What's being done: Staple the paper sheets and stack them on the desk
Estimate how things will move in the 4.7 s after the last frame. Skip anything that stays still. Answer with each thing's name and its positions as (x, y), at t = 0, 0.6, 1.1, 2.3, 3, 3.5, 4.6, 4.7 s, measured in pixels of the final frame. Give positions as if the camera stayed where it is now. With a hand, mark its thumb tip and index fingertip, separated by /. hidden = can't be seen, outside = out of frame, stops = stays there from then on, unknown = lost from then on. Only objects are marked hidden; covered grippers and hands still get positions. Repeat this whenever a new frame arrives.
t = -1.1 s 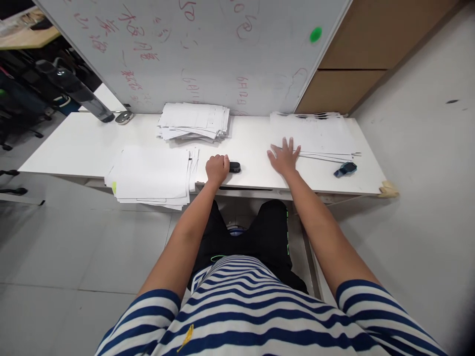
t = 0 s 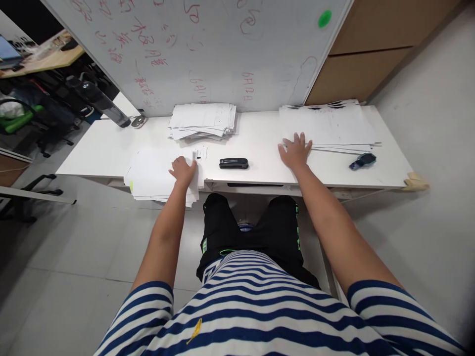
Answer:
mostly blank white sheets: (160, 172) (160, 172) (159, 171) (252, 149) (253, 160) (290, 185) stops
left hand: (195, 161)/(186, 157) (197, 161)/(186, 158) (190, 160)/(189, 162) (203, 153)/(195, 148) (222, 164)/(214, 162) (237, 166)/(232, 152) (235, 166)/(235, 159) (235, 166)/(235, 159)
right hand: (281, 144)/(283, 141) (280, 145)/(282, 141) (281, 144)/(283, 140) (295, 159)/(291, 156) (286, 172)/(284, 172) (315, 205)/(318, 203) stops

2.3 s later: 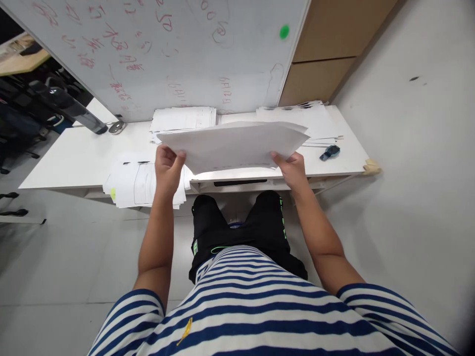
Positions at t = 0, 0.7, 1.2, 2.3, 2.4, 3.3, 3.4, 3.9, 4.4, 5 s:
mostly blank white sheets: (232, 146) (234, 157) (270, 178) (271, 181) (271, 181) (259, 184) (258, 184) (257, 184) (283, 179) (279, 172)
left hand: (185, 153)/(177, 149) (205, 163)/(197, 162) (221, 165)/(215, 152) (220, 166)/(219, 160) (220, 166)/(219, 159) (231, 146)/(230, 146) (232, 148)/(231, 146) (223, 142)/(224, 140) (224, 164)/(219, 158) (223, 164)/(217, 159)
right hand: (270, 153)/(268, 152) (265, 167)/(264, 167) (294, 195)/(296, 193) (296, 197)/(297, 195) (295, 197)/(297, 194) (285, 192)/(284, 192) (285, 192)/(285, 192) (281, 199)/(281, 198) (310, 193)/(311, 191) (307, 187)/(309, 185)

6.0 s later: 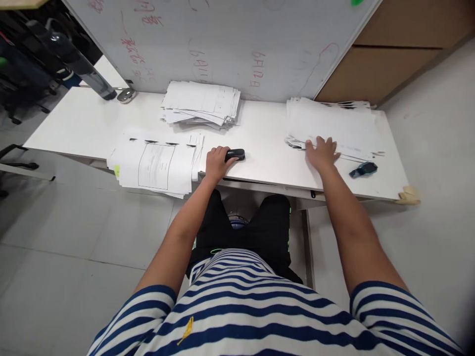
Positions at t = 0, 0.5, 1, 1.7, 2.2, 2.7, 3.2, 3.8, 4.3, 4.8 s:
black stapler: (233, 154) (231, 156) (223, 154) stops
white sheets with printed box: (156, 166) (156, 166) (156, 166) (156, 166) (156, 166) (156, 166) (156, 166) (152, 163) (151, 163) (175, 147)
left hand: (237, 158)/(230, 152) (234, 156)/(229, 150) (203, 147)/(190, 138) (195, 150)/(184, 143) (194, 149)/(193, 143) (195, 150)/(195, 144) (194, 148)/(195, 148) (185, 147)/(190, 147) (179, 145)/(186, 149) (166, 114)/(192, 123)

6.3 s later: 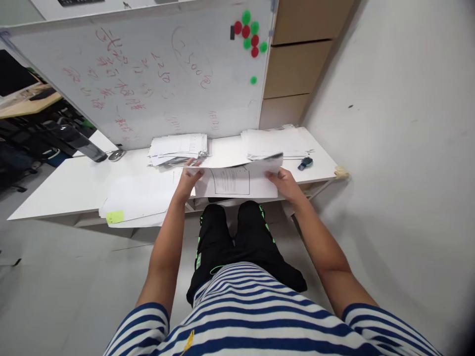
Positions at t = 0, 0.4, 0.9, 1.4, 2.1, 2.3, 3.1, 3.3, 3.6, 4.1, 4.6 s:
white sheets with printed box: (232, 179) (243, 153) (237, 167) (258, 191) (248, 193) (244, 197) stops
left hand: (204, 169)/(197, 159) (220, 169)/(220, 173) (215, 176)/(215, 180) (214, 176)/(209, 167) (212, 180)/(209, 176) (211, 181)/(209, 176) (211, 183)/(209, 178) (211, 172)/(209, 178) (217, 163)/(215, 168) (220, 167)/(216, 166) (200, 160)/(204, 160)
right hand: (266, 171)/(261, 169) (263, 168)/(264, 168) (259, 180)/(261, 177) (279, 204)/(281, 201) (271, 205)/(271, 203) (267, 207)/(268, 205) (266, 206)/(265, 204) (266, 206)/(265, 204) (267, 205)/(267, 204) stops

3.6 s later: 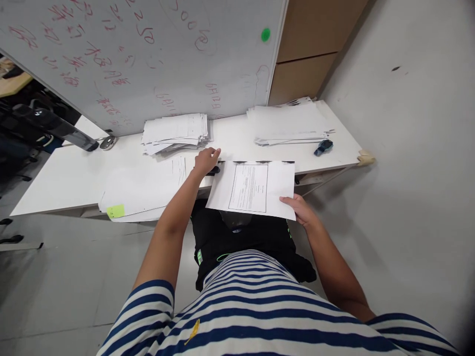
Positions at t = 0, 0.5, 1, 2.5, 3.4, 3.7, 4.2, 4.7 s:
white sheets with printed box: (249, 188) (251, 187) (251, 188) (285, 118) (284, 118) (286, 123) stops
left hand: (219, 149)/(217, 156) (223, 154)/(218, 153) (200, 147)/(204, 147) (205, 162)/(206, 171) (204, 162)/(205, 171) (204, 162)/(205, 170) (205, 162)/(206, 171) (205, 161)/(207, 162)
right hand: (277, 198)/(277, 196) (277, 200)/(278, 198) (277, 196)/(279, 196) (312, 107)/(320, 103) (253, 137)/(254, 130) (253, 136)/(257, 131) (252, 135)/(258, 126) (235, 167)/(237, 156)

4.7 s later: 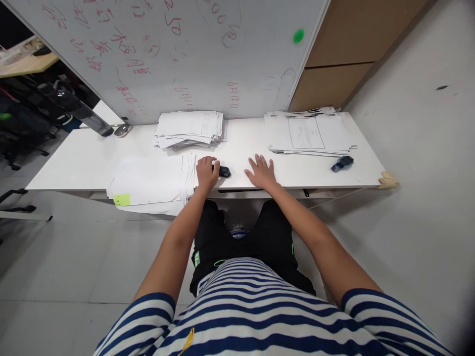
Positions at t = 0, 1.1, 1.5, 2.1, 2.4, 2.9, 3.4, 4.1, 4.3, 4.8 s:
white sheets with green sticky note: (147, 182) (143, 181) (142, 181) (229, 171) (251, 185) (264, 180) (272, 153) (266, 160) (264, 162) (279, 190)
left hand: (216, 161)/(217, 162) (182, 174)/(176, 169) (171, 170)/(171, 172) (252, 195)/(253, 185) (228, 180)/(220, 168) (216, 170)/(208, 174) (240, 161)/(232, 157) (239, 163)/(233, 156) (238, 162)/(232, 159) (220, 174)/(215, 164)
right hand: (245, 170)/(249, 160) (246, 170)/(250, 159) (246, 170)/(250, 160) (247, 179)/(243, 179) (279, 181)/(277, 181) (308, 167)/(306, 160) (297, 166)/(293, 162) (288, 176)/(291, 175) (288, 177)/(292, 176) (297, 207)/(298, 202)

